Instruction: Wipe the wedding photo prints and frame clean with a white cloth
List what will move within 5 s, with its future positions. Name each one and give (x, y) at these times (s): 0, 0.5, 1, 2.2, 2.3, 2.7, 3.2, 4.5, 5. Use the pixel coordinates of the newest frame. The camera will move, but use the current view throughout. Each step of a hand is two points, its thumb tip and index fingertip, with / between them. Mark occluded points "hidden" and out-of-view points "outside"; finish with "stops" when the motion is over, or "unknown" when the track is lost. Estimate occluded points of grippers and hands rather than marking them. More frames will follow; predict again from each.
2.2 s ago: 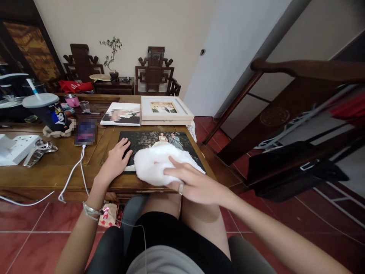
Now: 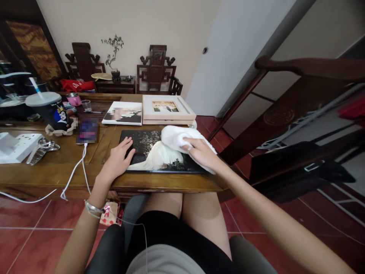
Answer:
white fluffy cloth: (182, 140) (136, 128) (177, 129) (180, 133) (183, 141) (186, 163) (180, 131) (173, 159) (160, 132)
right hand: (182, 146)/(183, 153) (128, 130)/(123, 134) (177, 133)/(176, 137) (182, 139)/(186, 142) (186, 150)/(195, 154) (199, 181)/(198, 181) (184, 135)/(186, 138) (180, 178)/(177, 183) (159, 138)/(158, 143)

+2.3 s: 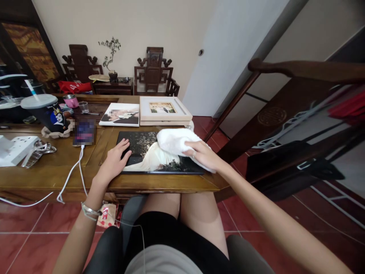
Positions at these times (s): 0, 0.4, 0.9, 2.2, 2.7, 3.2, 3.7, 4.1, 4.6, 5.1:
white fluffy cloth: (179, 142) (182, 164) (176, 132) (169, 160) (157, 133) (158, 158) (151, 133) (153, 146) (165, 147) (143, 151)
left hand: (132, 151)/(132, 144) (131, 151)/(133, 144) (132, 151)/(132, 144) (130, 150)/(131, 142) (129, 151)/(131, 143) (129, 151)/(131, 143) (129, 151)/(132, 142) (129, 151)/(132, 142) (129, 151)/(131, 143) (121, 141)/(124, 131)
right hand: (182, 151)/(190, 155) (195, 181)/(194, 181) (180, 136)/(182, 138) (176, 179)/(173, 184) (156, 139)/(155, 144) (162, 178)/(154, 177) (146, 141)/(142, 142) (150, 160)/(142, 159) (168, 156)/(165, 159) (136, 167)/(128, 168)

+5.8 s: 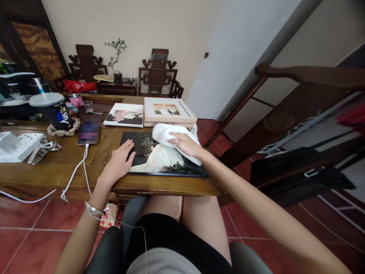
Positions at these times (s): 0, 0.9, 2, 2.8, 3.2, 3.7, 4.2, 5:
white fluffy cloth: (172, 135) (179, 133) (182, 134) (175, 134) (167, 157) (157, 133) (161, 156) (146, 141)
left hand: (135, 152)/(137, 144) (135, 152)/(136, 144) (135, 151)/(136, 144) (135, 152)/(136, 144) (135, 152)/(136, 144) (135, 152)/(136, 144) (134, 152)/(136, 144) (124, 141)/(126, 129)
right hand: (169, 140)/(165, 143) (178, 136)/(173, 135) (185, 139)/(188, 143) (172, 142)/(170, 146) (167, 177)/(159, 179) (153, 141)/(149, 143) (160, 175)/(153, 176) (139, 154)/(132, 152)

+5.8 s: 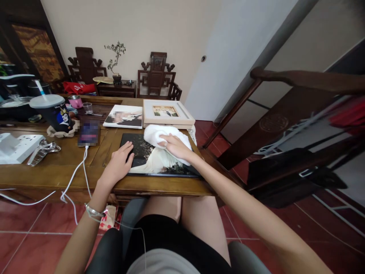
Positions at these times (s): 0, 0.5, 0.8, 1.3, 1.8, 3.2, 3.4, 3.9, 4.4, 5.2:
white fluffy cloth: (164, 137) (146, 133) (173, 132) (175, 165) (165, 134) (186, 169) (180, 151) (162, 144) (181, 150) (163, 165)
left hand: (134, 153)/(135, 146) (134, 153)/(135, 146) (134, 153)/(136, 146) (134, 153)/(135, 146) (134, 153)/(136, 146) (134, 154)/(135, 146) (134, 154)/(135, 146) (133, 153)/(135, 146) (132, 154)/(136, 147) (129, 146)/(127, 138)
right hand: (159, 143)/(154, 144) (141, 137)/(137, 140) (170, 137)/(167, 141) (177, 183)/(170, 187) (157, 141)/(152, 141) (197, 193)/(193, 198) (184, 165)/(186, 170) (154, 156)/(148, 153) (183, 162)/(181, 167) (169, 186)/(164, 187)

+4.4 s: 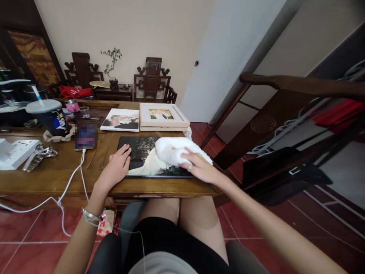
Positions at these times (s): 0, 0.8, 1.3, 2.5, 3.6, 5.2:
white fluffy cloth: (178, 151) (160, 166) (177, 137) (175, 139) (177, 144) (172, 139)
left hand: (130, 157)/(133, 150) (127, 149)/(125, 141) (132, 156)/(134, 148) stops
right hand: (179, 164)/(178, 169) (166, 187)/(162, 189) (173, 144)/(169, 146) (175, 147)/(175, 151) (177, 154)/(179, 157) (171, 147)/(170, 150)

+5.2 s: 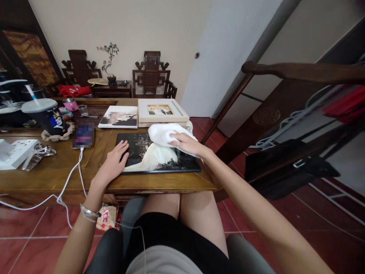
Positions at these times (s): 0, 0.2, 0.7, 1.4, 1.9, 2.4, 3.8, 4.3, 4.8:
white fluffy cloth: (169, 135) (169, 132) (174, 162) (175, 143) (175, 146) (179, 142) (160, 155) (154, 140) (156, 153)
right hand: (168, 143)/(168, 146) (164, 144)/(161, 145) (184, 179)/(179, 180) (177, 155)/(177, 160) (178, 158)/(175, 162) (179, 154)/(178, 159) (159, 171)/(152, 173) (147, 151)/(141, 151) (153, 167)/(146, 168)

